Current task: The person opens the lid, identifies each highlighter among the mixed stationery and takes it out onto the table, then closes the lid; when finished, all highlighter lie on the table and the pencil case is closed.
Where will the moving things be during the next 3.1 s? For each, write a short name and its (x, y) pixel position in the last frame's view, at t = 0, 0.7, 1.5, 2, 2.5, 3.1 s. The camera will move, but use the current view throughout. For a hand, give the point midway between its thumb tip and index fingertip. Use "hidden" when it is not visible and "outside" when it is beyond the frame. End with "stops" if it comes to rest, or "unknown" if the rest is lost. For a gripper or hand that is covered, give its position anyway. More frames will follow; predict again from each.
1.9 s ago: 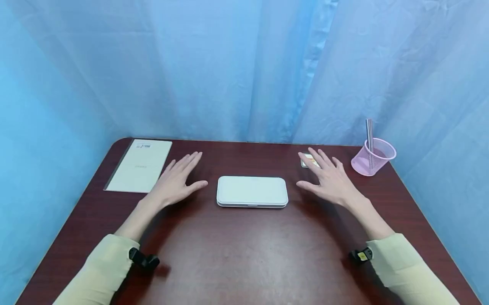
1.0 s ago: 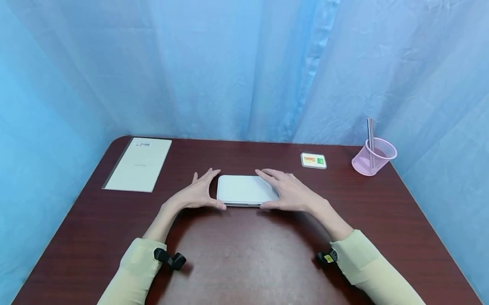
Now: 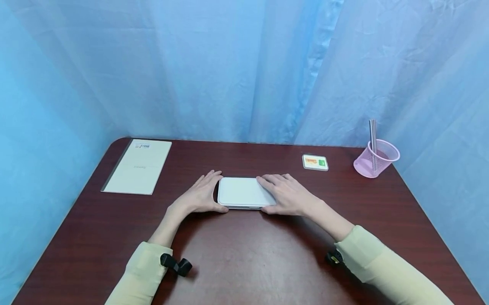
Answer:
right hand: (263, 191) (263, 192) (263, 192) (263, 191) (264, 187) (270, 171)

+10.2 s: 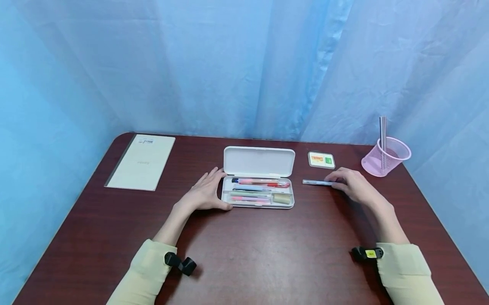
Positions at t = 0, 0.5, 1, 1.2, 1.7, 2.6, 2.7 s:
lavender-blue highlighter: (322, 183) (321, 183) (321, 183) (321, 183) (320, 183) (332, 183) (333, 183)
right hand: (331, 183) (331, 182) (331, 182) (331, 182) (331, 182) (293, 173) (285, 176)

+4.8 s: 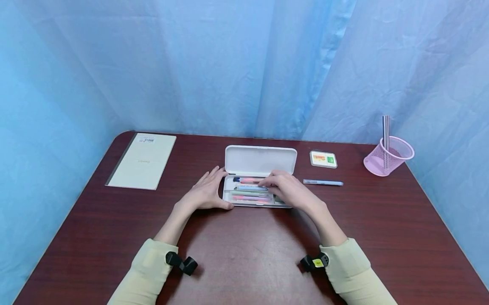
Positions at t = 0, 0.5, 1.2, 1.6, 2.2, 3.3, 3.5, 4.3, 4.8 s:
light blue highlighter: (254, 186) (255, 187) (256, 186) (258, 187) (300, 185) (322, 189) stops
right hand: (267, 187) (268, 187) (268, 187) (269, 187) (313, 186) (332, 189) stops

